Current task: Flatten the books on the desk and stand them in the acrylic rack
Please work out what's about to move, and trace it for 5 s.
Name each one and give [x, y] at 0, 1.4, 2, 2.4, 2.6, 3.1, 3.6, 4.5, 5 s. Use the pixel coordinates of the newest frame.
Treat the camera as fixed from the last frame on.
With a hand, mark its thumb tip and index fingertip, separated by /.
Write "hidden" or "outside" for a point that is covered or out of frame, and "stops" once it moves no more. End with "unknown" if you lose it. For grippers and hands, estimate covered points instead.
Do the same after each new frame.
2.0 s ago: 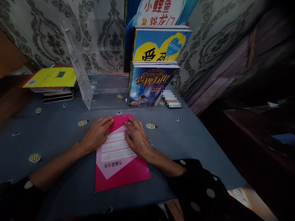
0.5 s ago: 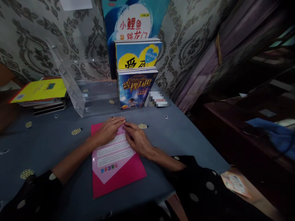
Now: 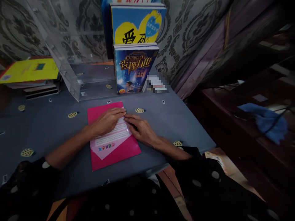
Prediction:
left hand: [118, 118]/[127, 115] [101, 122]/[111, 117] [81, 111]/[86, 106] [78, 110]/[81, 107] [82, 109]/[85, 106] [102, 104]/[106, 101] [104, 106]/[110, 103] [109, 145]/[118, 138] [101, 153]/[112, 144]
right hand: [128, 125]/[121, 121] [109, 147]/[104, 132] [109, 147]/[104, 131] [110, 147]/[104, 131] [109, 147]/[105, 131] [108, 148]/[105, 132] [108, 148]/[104, 130] [108, 145]/[106, 118] [109, 147]/[104, 127]

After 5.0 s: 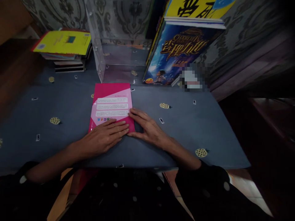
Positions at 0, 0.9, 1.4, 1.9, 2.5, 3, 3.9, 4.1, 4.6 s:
left hand: [121, 138]/[133, 132] [89, 140]/[96, 139] [87, 138]/[96, 134] [93, 139]/[101, 134] [115, 115]/[121, 110] [122, 113]/[124, 105] [133, 103]/[136, 95] [140, 101]/[145, 93] [143, 100]/[148, 93]
right hand: [127, 134]/[125, 113] [91, 142]/[85, 128] [96, 106]/[90, 100] [99, 108]/[93, 98] [116, 105]/[106, 100] [142, 102]/[137, 94] [145, 103]/[140, 95] [145, 104]/[140, 94] [147, 109]/[143, 100]

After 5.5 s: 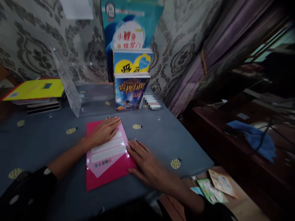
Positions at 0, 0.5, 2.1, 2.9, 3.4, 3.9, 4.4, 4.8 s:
pink picture puzzle book: [108, 152] [108, 152] [108, 160] [114, 130] [88, 148] [90, 141] stops
left hand: [118, 129]/[121, 122] [120, 139]/[125, 133] [121, 212]/[125, 169] unknown
right hand: [127, 168]/[125, 147] [127, 169]/[123, 146] [137, 202]/[127, 188] [125, 142]/[121, 140] [101, 142]/[109, 143] [107, 143]/[102, 140] [106, 137]/[101, 132] [103, 133]/[100, 127]

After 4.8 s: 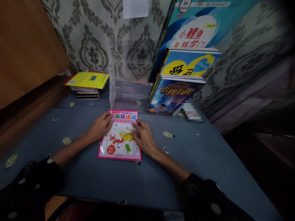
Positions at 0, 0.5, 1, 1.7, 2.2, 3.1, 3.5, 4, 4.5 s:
left hand: [112, 121]/[114, 116] [114, 120]/[114, 114] [115, 120]/[115, 113] [122, 119]/[123, 114] [132, 119]/[136, 115] [133, 119]/[139, 114] [134, 119]/[139, 117] [133, 119]/[137, 119] [133, 123]/[140, 123]
right hand: [133, 131]/[130, 124] [132, 130]/[129, 122] [131, 130]/[130, 122] [132, 130]/[130, 123] [132, 130]/[130, 122] [132, 130]/[130, 122] [136, 127]/[132, 121] [141, 119]/[135, 114] [139, 118]/[134, 114]

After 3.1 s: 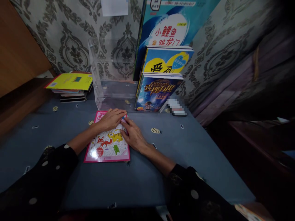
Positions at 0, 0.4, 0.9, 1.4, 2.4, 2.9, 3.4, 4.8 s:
left hand: [121, 118]/[127, 114] [122, 119]/[127, 117] [121, 119]/[125, 118] [121, 123]/[128, 122] [121, 159]/[133, 162] [113, 173]/[124, 162] [79, 171]/[95, 162] [84, 162]/[94, 161]
right hand: [120, 130]/[118, 122] [124, 126]/[120, 121] [129, 118]/[123, 114] [127, 118]/[122, 113] [121, 120]/[122, 113] [121, 120]/[122, 113] [119, 125]/[118, 119] [103, 137]/[105, 124]

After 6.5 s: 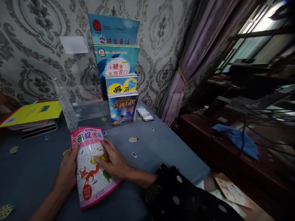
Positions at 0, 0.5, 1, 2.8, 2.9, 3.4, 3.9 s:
pink picture puzzle book: [93, 165] [93, 165] [91, 168] [92, 158] [91, 159] [89, 160] [90, 165]
right hand: [93, 162]/[98, 140] [92, 162]/[97, 141] [97, 159]/[97, 142] [106, 151]/[100, 148] [106, 150]/[100, 148] [105, 151]/[97, 149] [103, 150]/[98, 149]

